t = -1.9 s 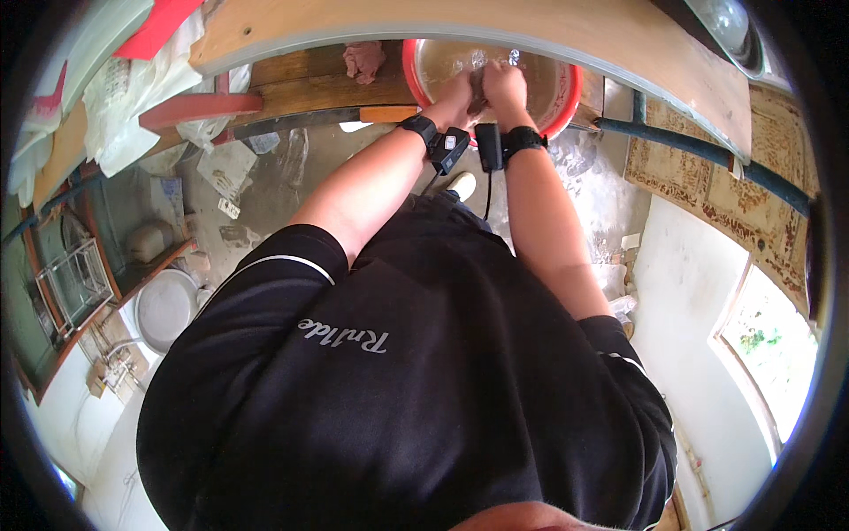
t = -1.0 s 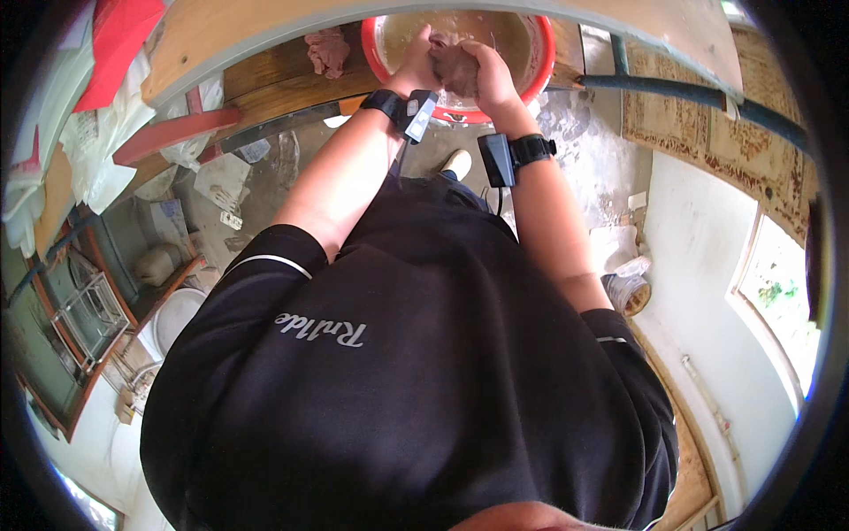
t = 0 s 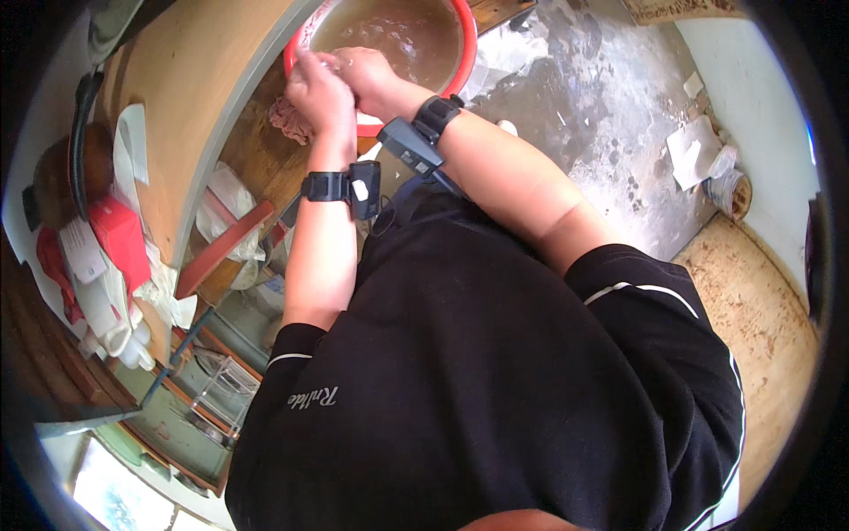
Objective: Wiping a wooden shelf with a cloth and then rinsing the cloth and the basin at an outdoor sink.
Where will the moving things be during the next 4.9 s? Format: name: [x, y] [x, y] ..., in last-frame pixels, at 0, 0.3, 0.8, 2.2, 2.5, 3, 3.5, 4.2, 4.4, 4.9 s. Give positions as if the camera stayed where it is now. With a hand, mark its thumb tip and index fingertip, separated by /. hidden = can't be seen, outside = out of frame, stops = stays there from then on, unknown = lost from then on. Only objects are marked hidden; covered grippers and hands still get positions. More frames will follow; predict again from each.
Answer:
wet pinkish-brown cloth: [332, 65] [315, 75] hidden [330, 90] [275, 151] stops
left hand: [300, 50]/[330, 62] [288, 66]/[311, 68] [308, 85]/[324, 79] [290, 73]/[309, 64] [239, 156]/[244, 151] [310, 99]/[308, 97] [320, 88]/[316, 92] [319, 92]/[319, 90] [325, 90]/[328, 90] [315, 96]/[312, 107]
right hand: [333, 56]/[321, 66] [333, 54]/[334, 65] [310, 104]/[319, 99] [340, 49]/[340, 64] [487, 45]/[480, 54] [489, 34]/[489, 41] outside [446, 2]/[453, 4] [448, 3]/[459, 6] [443, 3]/[452, 8]

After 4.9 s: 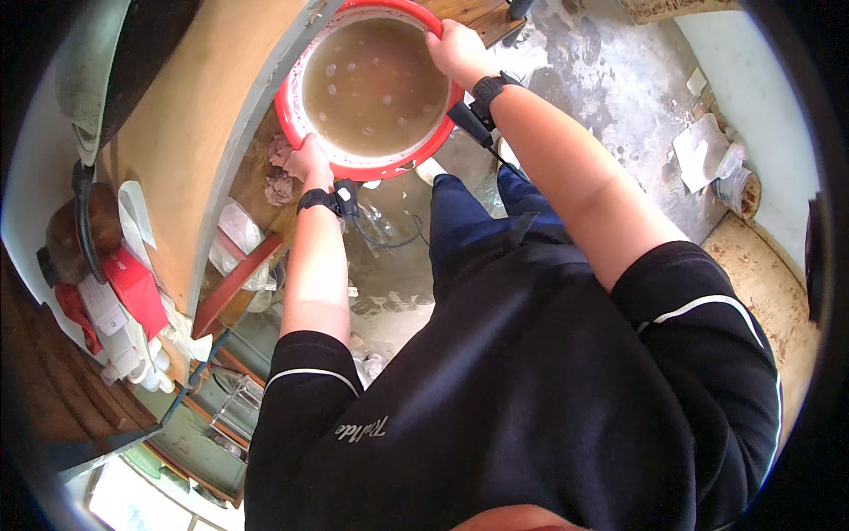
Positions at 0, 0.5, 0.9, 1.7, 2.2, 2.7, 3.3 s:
red-rimmed enamel basin: [370, 89] [373, 92] [381, 124] [384, 102] [373, 89] stops
left hand: [312, 133]/[310, 143] [307, 138]/[306, 145] [309, 146]/[290, 146] [310, 137]/[290, 145] [318, 136]/[306, 142] [316, 137]/[296, 154] [323, 139]/[327, 144]
right hand: [429, 33]/[440, 35] [427, 37]/[443, 38] [426, 46]/[441, 44] [432, 37]/[446, 37] [453, 41]/[471, 29] unknown

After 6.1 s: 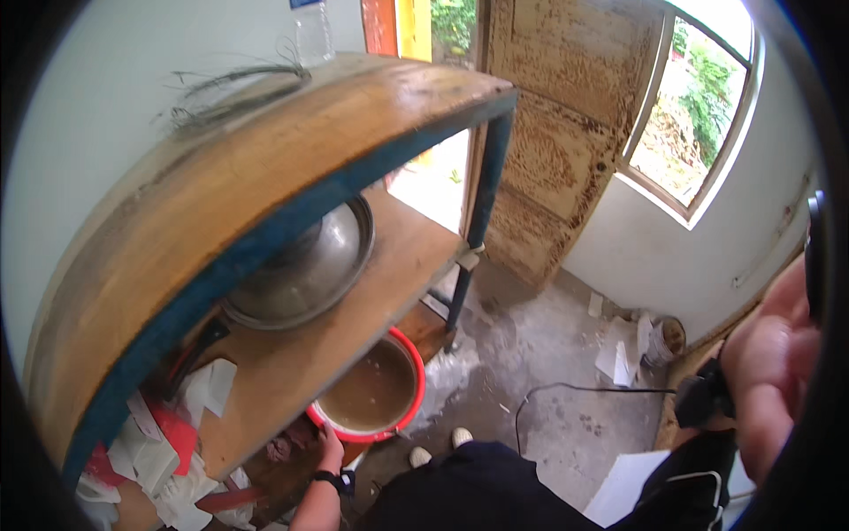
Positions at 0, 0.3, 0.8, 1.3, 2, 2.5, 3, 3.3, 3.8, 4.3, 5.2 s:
red-rimmed enamel basin: [366, 388] [359, 390] [350, 391] [357, 396] [374, 391] [385, 385] [478, 385] [543, 358] [598, 294] [565, 229] [457, 166]
left hand: [326, 430]/[327, 434] [321, 426]/[323, 430] [312, 428]/[317, 436] [317, 429]/[319, 434] [316, 424]/[308, 426] [323, 417]/[319, 422] [422, 408]/[419, 419] [484, 380]/[480, 383] [556, 289]/[547, 298] [532, 231]/[526, 242] [431, 174]/[429, 183]

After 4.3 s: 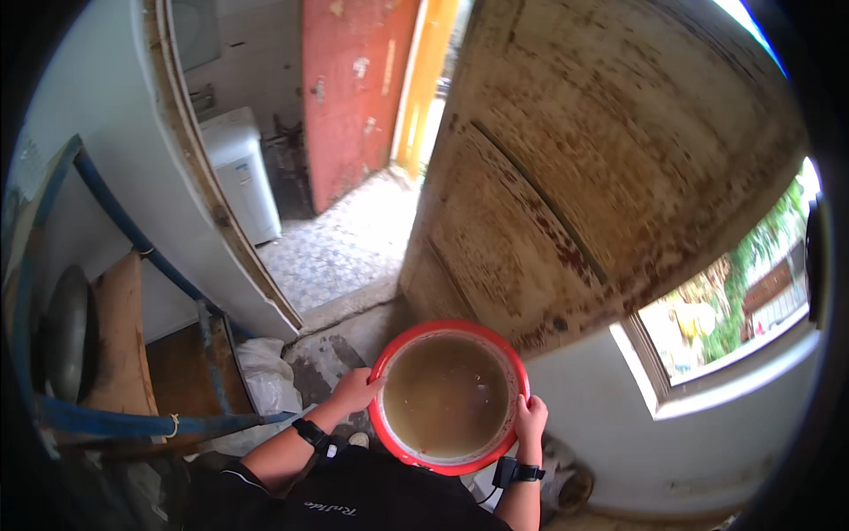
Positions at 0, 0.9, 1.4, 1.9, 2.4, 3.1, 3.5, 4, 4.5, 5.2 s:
red-rimmed enamel basin: [448, 396] [354, 231] [341, 165] [355, 136] [389, 116] [437, 102] [450, 103] [459, 93] [446, 87] [451, 87]
left hand: [384, 384]/[374, 390] [301, 236]/[299, 247] [295, 172]/[292, 181] [314, 133]/[312, 138] [355, 108]/[354, 112] [415, 89]/[413, 92] [438, 88]/[436, 91] [436, 79]/[436, 82] [423, 75]/[421, 77] [426, 75]/[425, 78]
right hand: [522, 400]/[525, 410] [415, 210]/[415, 216] [390, 151]/[392, 157] [400, 133]/[404, 139] [428, 116]/[430, 124] [467, 114]/[468, 120] [481, 115]/[480, 119] [481, 100]/[480, 104] [468, 94]/[467, 97] [476, 92]/[475, 96]

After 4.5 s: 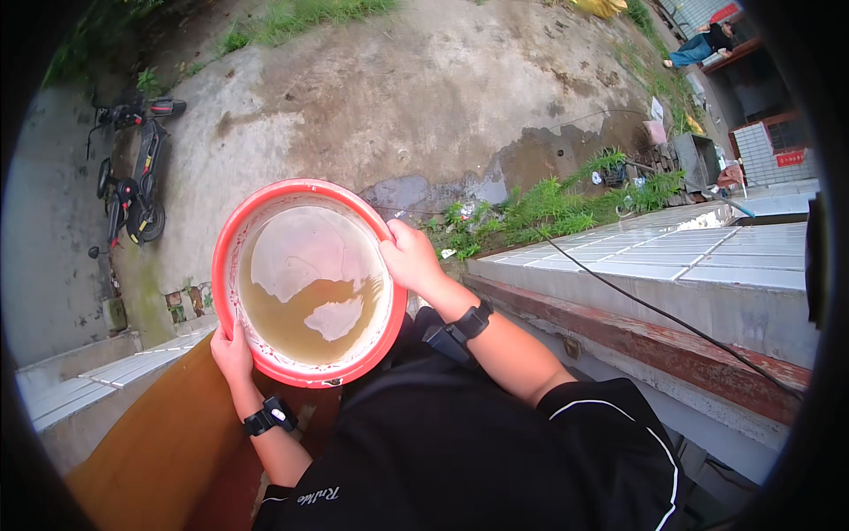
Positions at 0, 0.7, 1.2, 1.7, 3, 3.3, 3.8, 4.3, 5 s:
red-rimmed enamel basin: [309, 283] [299, 256] [282, 221] [284, 102] outside outside [620, 10] [666, 49] [701, 110]
left hand: [234, 324]/[236, 323] [229, 308]/[232, 305] [227, 274]/[232, 273] [222, 152]/[226, 154] outside outside outside [661, 29]/[658, 32] [699, 95]/[696, 96]
right hand: [384, 242]/[388, 243] [365, 198]/[369, 200] [348, 140]/[350, 146] [331, 53]/[330, 63] outside [586, 2]/[585, 5] [640, 35]/[638, 38] [678, 74]/[676, 77] [707, 129]/[705, 132]

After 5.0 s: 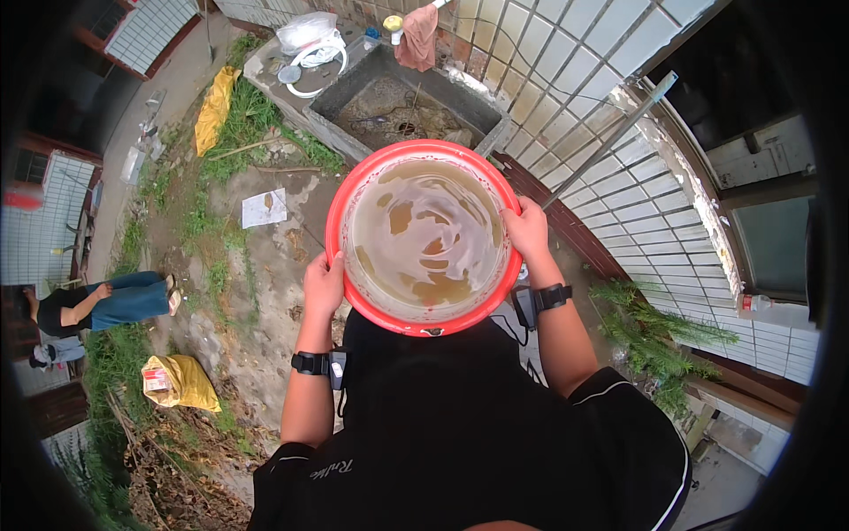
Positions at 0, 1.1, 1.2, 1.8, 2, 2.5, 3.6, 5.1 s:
red-rimmed enamel basin: [424, 238] [435, 143] [436, 140] [440, 126] [431, 109] [419, 95] [401, 104] [394, 85]
left hand: [343, 252]/[348, 255] [383, 160]/[383, 174] [383, 160]/[383, 174] [391, 163]/[400, 171] [396, 161]/[406, 168] [420, 165]/[417, 168] [359, 124]/[355, 121] [323, 238]/[318, 245]
right hand: [510, 213]/[513, 211] [503, 132]/[508, 137] [503, 130]/[507, 134] [494, 97]/[496, 105] [474, 70]/[473, 78] [413, 42]/[429, 52] [464, 125]/[466, 131] [387, 32]/[400, 25]

